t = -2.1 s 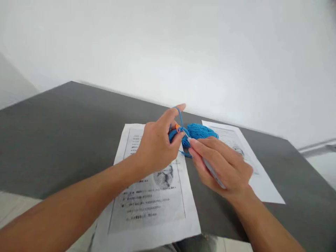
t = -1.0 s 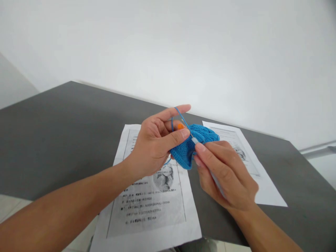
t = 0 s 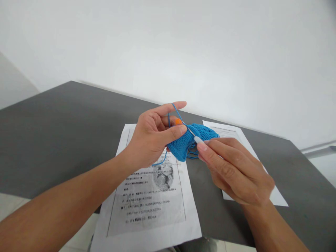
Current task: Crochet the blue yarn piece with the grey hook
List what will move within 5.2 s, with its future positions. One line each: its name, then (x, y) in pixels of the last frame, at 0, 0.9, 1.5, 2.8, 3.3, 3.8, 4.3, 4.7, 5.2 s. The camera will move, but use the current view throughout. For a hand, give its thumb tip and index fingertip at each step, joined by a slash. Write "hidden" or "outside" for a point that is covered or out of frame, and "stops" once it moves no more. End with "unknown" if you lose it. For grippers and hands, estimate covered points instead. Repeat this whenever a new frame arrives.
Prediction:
grey crochet hook: hidden (203, 148) (217, 138) (207, 164) (200, 154) (211, 153) (217, 152) (214, 154) (225, 156)
blue crochet piece with orange stitch marker: (180, 144) (175, 137) (180, 143) (179, 141) (180, 146) (175, 143) (171, 143) (167, 145) (167, 147)
left hand: (197, 130)/(187, 105) (181, 136)/(190, 114) (189, 138)/(197, 114) (192, 140)/(195, 112) (199, 133)/(194, 109) (192, 135)/(194, 109) (191, 140)/(196, 118) (187, 146)/(194, 127) (185, 147)/(195, 130)

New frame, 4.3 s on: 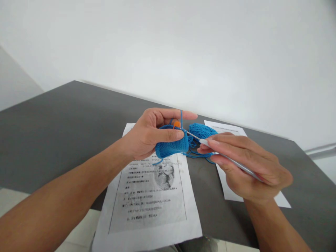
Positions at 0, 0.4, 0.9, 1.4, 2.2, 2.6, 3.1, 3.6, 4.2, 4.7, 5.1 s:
grey crochet hook: (218, 152) (215, 154) (226, 156) (217, 160) (221, 144) (212, 140) (214, 141) (218, 141) (218, 142) (221, 144) (222, 144)
blue crochet piece with orange stitch marker: (172, 143) (168, 145) (168, 146) (166, 147) (172, 146) (182, 146) (184, 148) stops
left hand: (192, 140)/(197, 118) (188, 145)/(196, 126) (186, 147)/(196, 130) (181, 150)/(193, 133) (193, 143)/(194, 133) (204, 145)/(194, 135) (202, 146)/(200, 121) (200, 141)/(196, 108) stops
right hand: (209, 154)/(212, 143) (209, 160)/(205, 153) (213, 156)/(214, 147) (212, 163)/(203, 157) (227, 142)/(219, 138) (212, 140)/(210, 132) (216, 141)/(213, 133) (219, 143)/(218, 130) (218, 146)/(217, 134) (219, 145)/(218, 136) (221, 145)/(219, 135)

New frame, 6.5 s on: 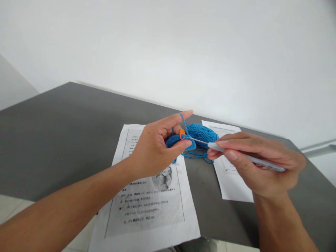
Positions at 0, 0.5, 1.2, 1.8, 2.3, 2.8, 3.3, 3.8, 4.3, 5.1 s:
grey crochet hook: (233, 153) (231, 151) (214, 150) (231, 149) (236, 153) (237, 157) (231, 153) (224, 158) (226, 150) (221, 141)
blue crochet piece with orange stitch marker: (181, 144) (182, 144) (183, 149) (186, 153) (184, 152) (183, 146) (180, 142) (178, 140) (176, 139) (184, 146)
left hand: (191, 143)/(192, 112) (193, 143)/(194, 112) (202, 150)/(196, 115) (204, 154)/(199, 119) (199, 151)/(197, 120) (193, 146)/(195, 117) (187, 138)/(190, 112) (186, 136)/(189, 111) (183, 134)/(189, 110) (195, 141)/(194, 111)
right hand: (218, 151)/(219, 142) (223, 147)/(224, 140) (199, 152)/(207, 136) (227, 151)/(223, 142) (227, 153)/(222, 146) (218, 153)/(216, 146) (213, 147)/(213, 139) (206, 154)/(204, 144) (210, 143)/(210, 139) (222, 133)/(216, 136)

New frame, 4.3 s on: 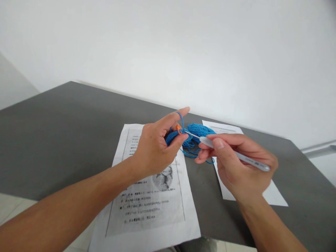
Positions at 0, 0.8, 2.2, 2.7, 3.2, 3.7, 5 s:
grey crochet hook: (225, 150) (219, 141) (228, 160) (229, 147) (218, 146) (216, 148) (235, 151)
blue crochet piece with orange stitch marker: (175, 139) (183, 146) (179, 142) (185, 146) (185, 151) (187, 152) (183, 146)
left hand: (182, 134)/(188, 110) (193, 141)/(193, 111) (188, 138)/(192, 113) (195, 139)/(193, 112) (204, 149)/(198, 121) (205, 151)/(194, 117) (195, 144)/(194, 115)
right hand: (209, 143)/(208, 139) (221, 133)/(214, 136) (209, 154)/(204, 147) (222, 139)/(218, 138) (218, 141)/(214, 138) (211, 148)/(211, 139) (219, 154)/(222, 143)

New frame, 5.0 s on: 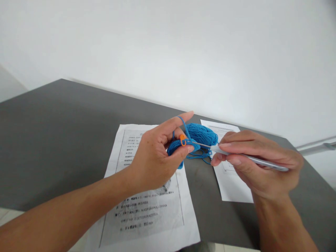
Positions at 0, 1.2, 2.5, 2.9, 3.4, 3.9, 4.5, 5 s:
grey crochet hook: (237, 155) (220, 162) (203, 159) (204, 157) (207, 161) (205, 158) (203, 158) (202, 160)
blue crochet piece with orange stitch marker: (182, 148) (172, 141) (178, 149) (180, 151) (181, 150) (179, 148) (177, 149) (175, 150)
left hand: (194, 146)/(193, 115) (181, 137)/(190, 114) (202, 137)/(189, 110) (196, 131)/(191, 113) (190, 126)/(186, 124) (186, 128)/(183, 120) (183, 129)/(178, 122) (179, 129)/(176, 121)
right hand: (221, 158)/(224, 147) (200, 154)/(198, 146) (195, 158)/(190, 150) (198, 162)/(193, 153) (193, 154)/(193, 147) (192, 151)/(190, 143) (192, 152)/(188, 145) (190, 153)/(186, 146)

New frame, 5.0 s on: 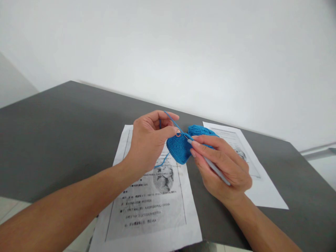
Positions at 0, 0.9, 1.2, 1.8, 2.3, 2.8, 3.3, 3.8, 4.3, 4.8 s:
grey crochet hook: (205, 158) (215, 152) (208, 157) (205, 158) (201, 159) (189, 157) (181, 149) (186, 149) (193, 164) (190, 156)
blue crochet piece with orange stitch marker: (179, 148) (186, 150) (183, 150) (182, 151) (180, 150) (177, 141) (175, 135) (177, 137) (180, 148) (179, 141)
left hand: (183, 129)/(180, 121) (195, 136)/(192, 124) (194, 132)/(188, 111) (197, 135)/(183, 105) (200, 133)/(180, 103) (189, 121)/(180, 101) (185, 116)/(178, 101) (189, 121)/(177, 102) (191, 131)/(191, 114) (185, 123)/(182, 112)
right hand: (193, 152)/(190, 144) (198, 146)/(203, 140) (195, 152)/(194, 146) (196, 154)/(191, 149) (193, 154)/(191, 148) (182, 158)/(185, 129) (178, 150)/(176, 157) (181, 153)/(184, 146) (186, 163)/(185, 142) (183, 157)/(202, 132)

